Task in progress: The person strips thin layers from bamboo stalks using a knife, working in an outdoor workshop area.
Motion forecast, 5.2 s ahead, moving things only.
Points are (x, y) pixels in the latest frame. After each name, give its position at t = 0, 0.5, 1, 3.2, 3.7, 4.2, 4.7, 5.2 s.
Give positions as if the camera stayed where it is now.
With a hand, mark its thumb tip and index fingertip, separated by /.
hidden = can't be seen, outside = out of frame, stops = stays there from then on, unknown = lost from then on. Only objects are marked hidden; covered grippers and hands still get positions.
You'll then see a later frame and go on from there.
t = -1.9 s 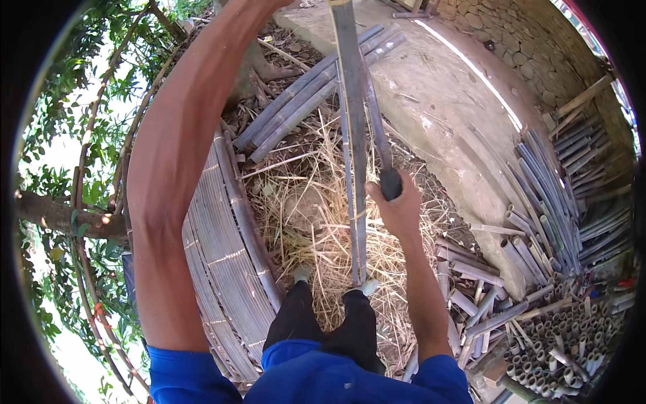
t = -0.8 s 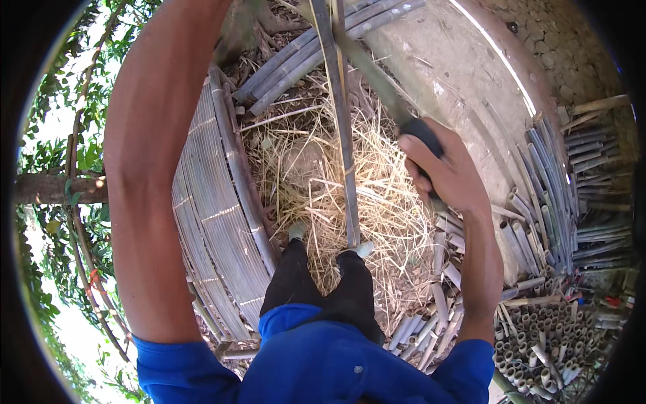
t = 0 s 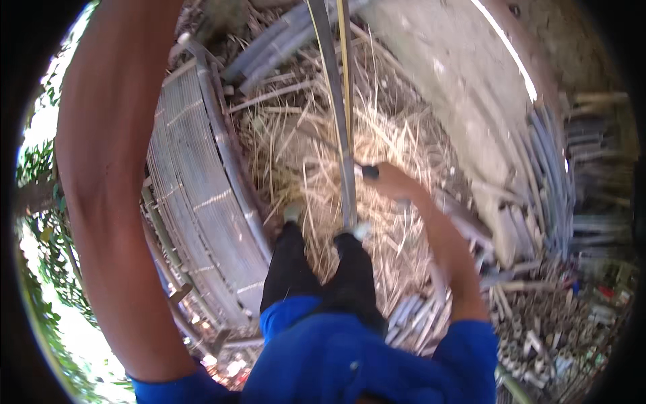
machete with black handle: (338, 153) (346, 143) (351, 163) (357, 222) (357, 197) (388, 188) (254, 202) (140, 212)
wide gray bamboo slat: (334, 80) (339, 87) (334, 128) (319, 147) (246, 163) (151, 194) (212, 108) (148, 130)
right hand: (362, 178)/(368, 179) (356, 162)/(356, 158) (360, 179)/(360, 164) (360, 232)/(365, 228) (373, 224)/(378, 217) (390, 197)/(401, 189) (246, 229)/(252, 211) (179, 269)/(179, 252)

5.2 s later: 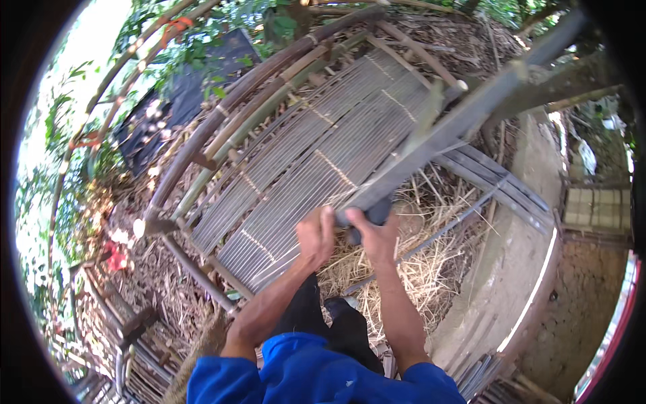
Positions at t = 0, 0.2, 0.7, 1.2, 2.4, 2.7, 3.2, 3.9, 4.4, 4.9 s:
machete with black handle: (409, 151) (350, 188) (370, 214) (356, 217) (386, 293) (391, 305) (396, 310) (519, 252) (430, 267) (546, 222)
wide gray bamboo slat: (449, 126) (387, 118) (282, 139) (252, 132) (294, 120) stops
narrow gray bamboo slat: (442, 232) (442, 232) (442, 232) (442, 232) (442, 232) (442, 232) (413, 247) (496, 239) (485, 148) (457, 145)
left hand: (333, 208)/(331, 214) (314, 200)/(307, 208) (236, 193)/(227, 200) (209, 176)/(203, 180) (347, 256)/(345, 255) (363, 278)/(361, 269) (369, 280)/(364, 273) (360, 304)/(356, 292) (609, 91)/(599, 92) (596, 86)/(590, 103)
right hand: (351, 210)/(362, 201) (324, 193)/(333, 190) (354, 237)/(360, 239) (346, 246)/(351, 248) (369, 303)/(371, 305) (374, 317)/(375, 318) (379, 321)/(381, 322) (492, 248)/(493, 249) (401, 265)/(418, 269) (516, 241)/(515, 242)

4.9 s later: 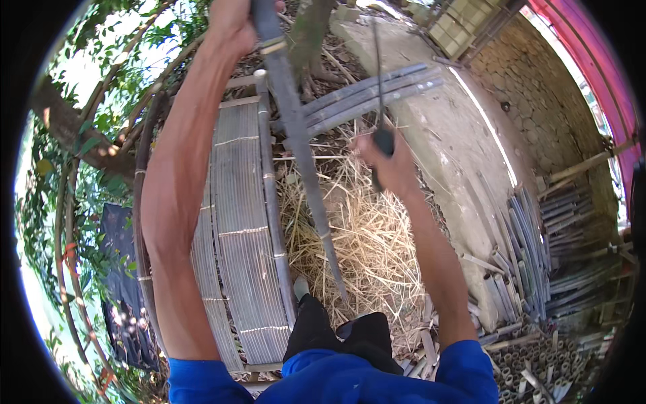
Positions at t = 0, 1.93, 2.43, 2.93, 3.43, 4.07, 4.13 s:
machete with black handle: (381, 96) (389, 136) (378, 234) (362, 269) (362, 266) (356, 287) (355, 289)
narrow gray bamboo slat: (293, 121) (346, 189) (332, 199) (349, 214) (351, 227) stops
left hand: outside (343, 202)/(340, 195) (349, 172)/(344, 178) (371, 169)/(366, 168) (367, 200)/(363, 202) (374, 202)/(370, 202) (373, 203)/(369, 203)
right hand: (369, 145)/(379, 141) (363, 100)/(374, 97) (382, 274)/(387, 267) (360, 278)/(364, 278) (363, 278)/(368, 272) (355, 294)/(357, 297) (355, 296)/(358, 299)

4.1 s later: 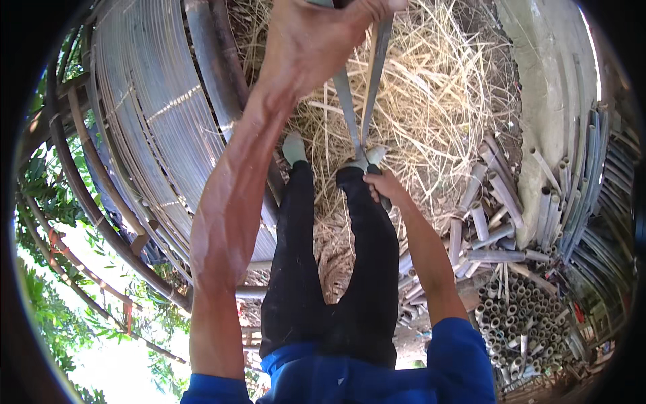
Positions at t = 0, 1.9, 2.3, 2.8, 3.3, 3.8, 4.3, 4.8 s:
machete with black handle: (368, 162) (413, 121) (389, 101) (348, 90) (320, 83) (320, 85) (326, 91) (317, 82)
narrow gray bamboo slat: (358, 66) hidden (40, 202) (106, 174) (115, 160) stops
right hand: (366, 175)/(370, 179) (417, 146)/(431, 138) (402, 144)/(425, 125) (373, 134)/(403, 111) (349, 125)/(374, 100) (343, 121)/(368, 95) (342, 134)/(377, 108) (331, 137)/(365, 110)

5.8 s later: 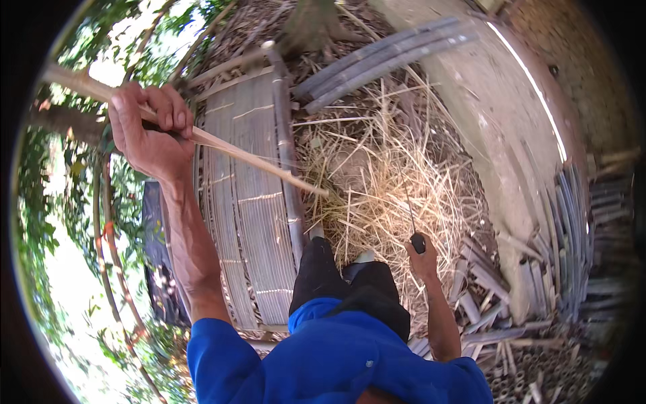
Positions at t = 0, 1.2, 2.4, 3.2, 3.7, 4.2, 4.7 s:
machete with black handle: (412, 217) (332, 179) (257, 211) (332, 170) (325, 162) (304, 208) (267, 225)
thin pale bamboo strip: (197, 134) (208, 203) (257, 246) (266, 200) (271, 179) (236, 220) (257, 233)
left hand: (110, 96)/(144, 93) (161, 234)/(168, 222) (226, 272)/(234, 269) unknown
right hand: (405, 244)/(413, 237) (324, 218)/(336, 212) (280, 242)/(289, 232) (330, 181)/(338, 177) (330, 184)/(340, 181) (309, 235)/(319, 232) (282, 249)/(291, 242)

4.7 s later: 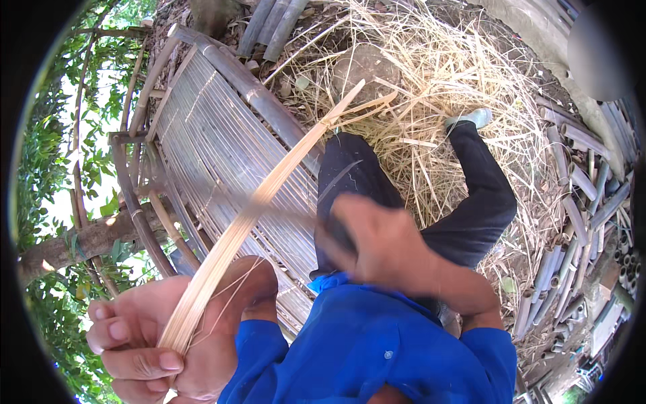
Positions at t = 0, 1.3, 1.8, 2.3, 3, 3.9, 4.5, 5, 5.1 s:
machete with black handle: (268, 209) (363, 90) (328, 99) (367, 83) (338, 82) (360, 107) (382, 79) (277, 151) (226, 190)
thin pale bamboo strip: (232, 240) (266, 117) hidden hidden (316, 124) (314, 119) (237, 130) (234, 174) (253, 163)
left hand: outside (64, 218)/(95, 190) unknown
right hand: (331, 239)/(341, 212) (380, 115)/(389, 109) (365, 121)/(373, 115) (378, 111)/(388, 109) (370, 106)/(380, 99) (370, 116)/(379, 109) (391, 123)/(398, 117) (330, 191)/(336, 178) (319, 208)/(322, 194)

